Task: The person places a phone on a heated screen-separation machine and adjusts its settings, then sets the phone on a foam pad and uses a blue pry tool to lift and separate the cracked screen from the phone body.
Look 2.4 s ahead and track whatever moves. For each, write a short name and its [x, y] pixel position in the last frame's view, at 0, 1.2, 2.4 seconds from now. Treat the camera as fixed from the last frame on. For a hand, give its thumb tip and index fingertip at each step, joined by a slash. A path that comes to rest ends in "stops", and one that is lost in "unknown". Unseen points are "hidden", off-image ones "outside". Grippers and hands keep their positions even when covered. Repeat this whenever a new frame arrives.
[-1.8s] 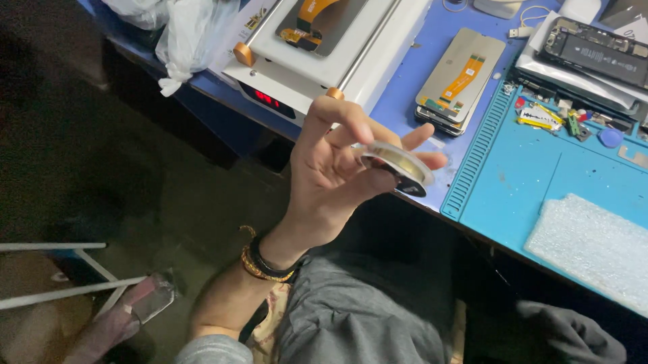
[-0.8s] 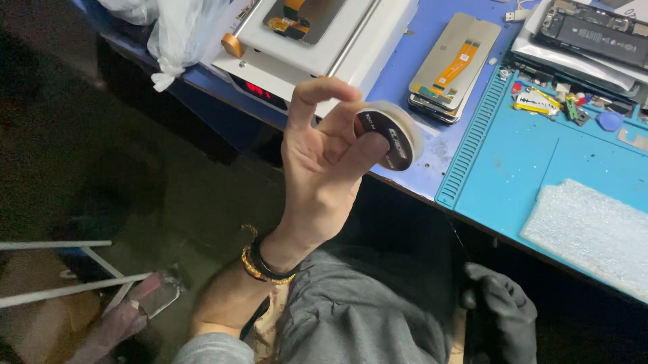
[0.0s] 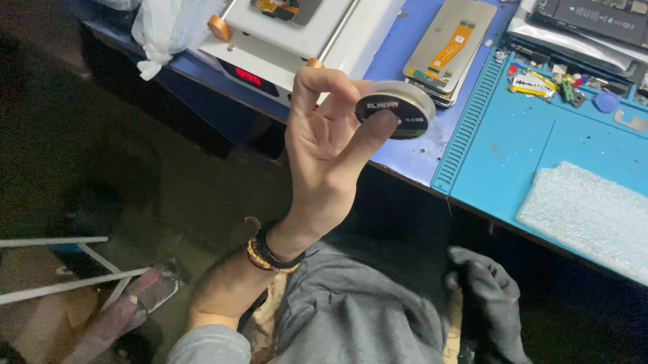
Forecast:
small spool of cutting wire: [395, 110] [400, 164] [433, 156]
left hand: [386, 119]/[353, 100] [404, 159]/[414, 128] [435, 156]/[429, 102]
right hand: [476, 265]/[457, 257] [470, 265]/[453, 256] [533, 288]/[503, 289]

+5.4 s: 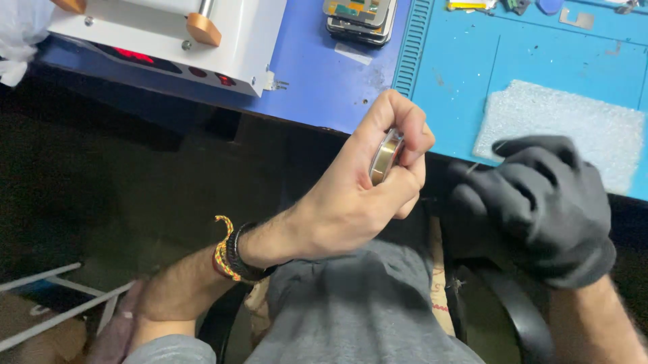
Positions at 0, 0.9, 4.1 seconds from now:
small spool of cutting wire: [386, 157] [332, 301] [331, 210]
left hand: [422, 179]/[416, 154] [353, 322]/[350, 303] [333, 207]/[337, 202]
right hand: [470, 161]/[474, 146] [456, 333]/[434, 291] [480, 238]/[474, 224]

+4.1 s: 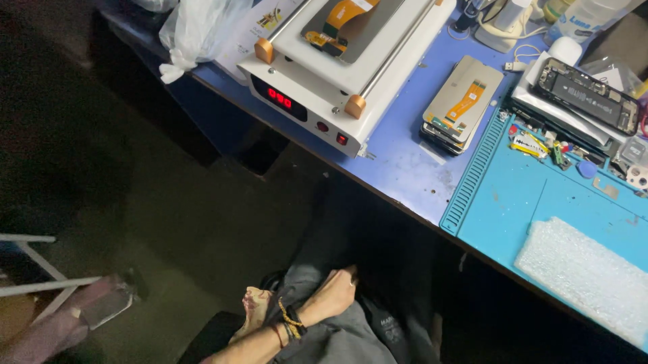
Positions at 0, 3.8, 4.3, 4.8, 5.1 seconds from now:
small spool of cutting wire: [353, 280] [348, 289] [351, 290] [346, 290] [335, 285]
phone display panel with orange flex cable: [354, 20] [604, 278] [594, 281] [580, 284] [551, 257]
left hand: [357, 277]/[361, 274] [356, 290]/[357, 276] [353, 287]/[354, 272] [348, 289]/[352, 271] [342, 287]/[344, 277]
right hand: [487, 355]/[484, 339] outside unknown

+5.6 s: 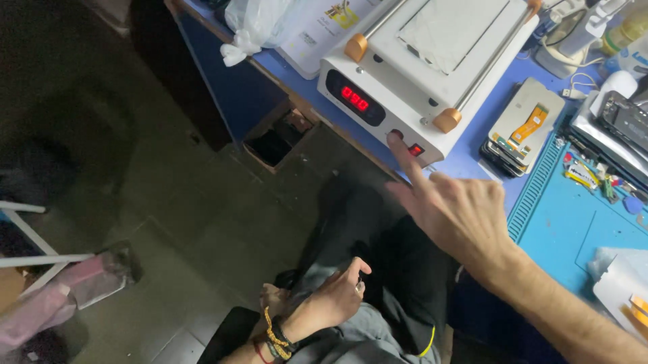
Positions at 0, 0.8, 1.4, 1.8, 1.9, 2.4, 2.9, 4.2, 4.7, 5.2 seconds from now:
small spool of cutting wire: [359, 288] [372, 294] [373, 297] [368, 293] [369, 295] [374, 293] [400, 232] [495, 190] [487, 189] [479, 189]
left hand: [360, 285]/[363, 271] [377, 293]/[374, 269] [376, 295]/[378, 271] [371, 295]/[372, 284] [370, 290]/[375, 269] [384, 287]/[384, 260] [434, 220]/[443, 218] [485, 221]/[489, 172] [458, 219]/[458, 205] [442, 253]/[443, 245]
right hand: [391, 191]/[390, 139] [386, 288]/[381, 269] [400, 239]/[414, 190] [376, 199]/[395, 136] [378, 200]/[398, 137] [388, 266]/[384, 241] [448, 274]/[435, 259] [532, 202]/[524, 188] [513, 199]/[517, 185] [525, 203]/[528, 190]

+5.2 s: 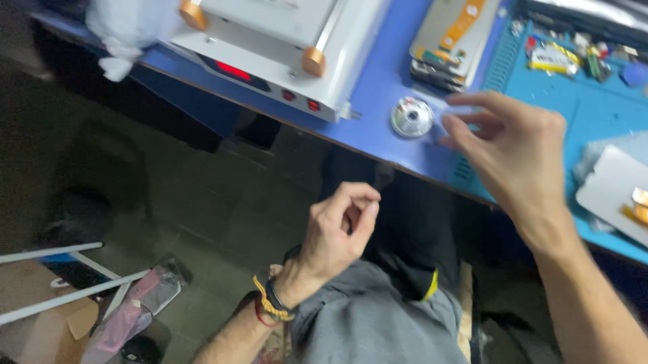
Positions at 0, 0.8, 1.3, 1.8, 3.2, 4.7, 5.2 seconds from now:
left hand: [374, 204]/[371, 195] outside outside outside outside outside unknown
right hand: [444, 123]/[449, 106] [474, 214]/[466, 198] [483, 215]/[472, 202] [476, 214]/[466, 200] [419, 107]/[390, 81] outside outside

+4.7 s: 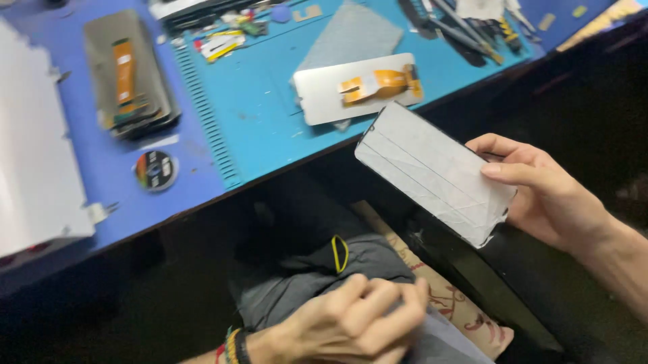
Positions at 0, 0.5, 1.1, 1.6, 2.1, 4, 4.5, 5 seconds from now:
cracked screen glass: [435, 174] [551, 216] hidden hidden hidden hidden hidden hidden
black glove with yellow cuff: [316, 259] [316, 259] [316, 259] [316, 242] [327, 242] hidden hidden hidden
right hand: [487, 167]/[460, 155] [575, 225]/[562, 221] [590, 208]/[585, 204] [329, 250]/[322, 210] [334, 247]/[323, 232] unknown

